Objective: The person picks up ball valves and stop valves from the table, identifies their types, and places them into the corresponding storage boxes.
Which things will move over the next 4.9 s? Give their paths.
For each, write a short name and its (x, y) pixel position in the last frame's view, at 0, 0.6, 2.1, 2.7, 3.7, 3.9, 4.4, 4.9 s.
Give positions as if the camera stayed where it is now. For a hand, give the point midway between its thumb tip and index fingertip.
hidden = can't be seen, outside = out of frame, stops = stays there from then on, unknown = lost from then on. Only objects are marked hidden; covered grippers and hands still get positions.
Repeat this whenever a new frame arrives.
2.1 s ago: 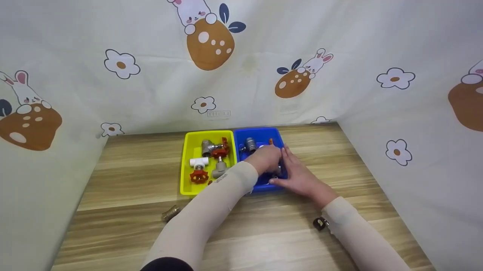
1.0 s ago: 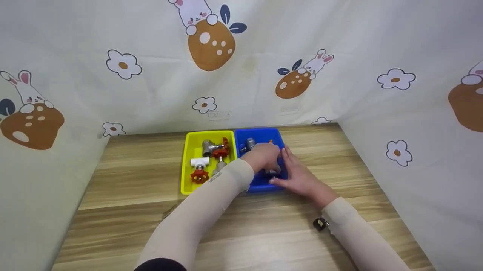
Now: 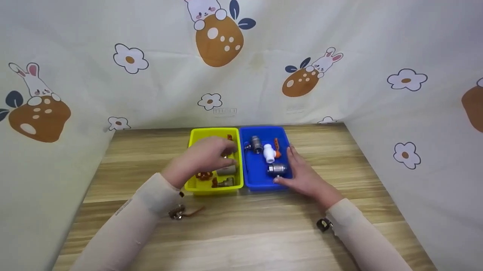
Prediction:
brass ball valve with red lever: (180, 212) (180, 212) (180, 208) (182, 208) (193, 211) (198, 211) (209, 201) (219, 190)
left hand: (234, 160) (187, 169) (182, 216) (182, 214) (196, 219) (200, 220) (210, 208) (220, 196)

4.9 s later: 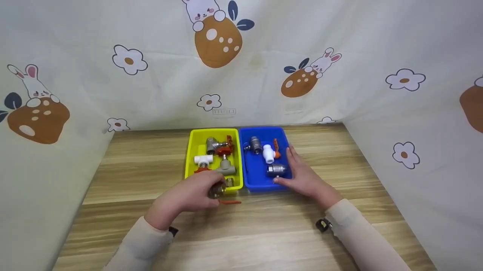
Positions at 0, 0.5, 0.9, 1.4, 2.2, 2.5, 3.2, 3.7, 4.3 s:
brass ball valve with red lever: (218, 190) (232, 182) (241, 175) (249, 165) (258, 161) (259, 160) (258, 162) (258, 165) (259, 167)
left hand: (220, 197) (233, 188) (242, 182) (248, 172) (259, 164) (260, 163) (258, 165) stops

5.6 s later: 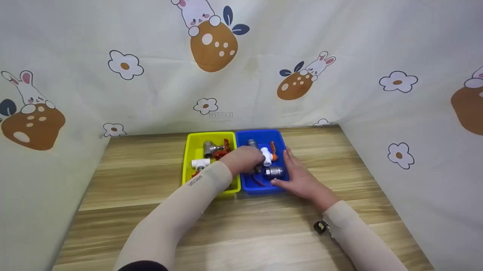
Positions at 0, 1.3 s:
left hand: (254, 170) (219, 162)

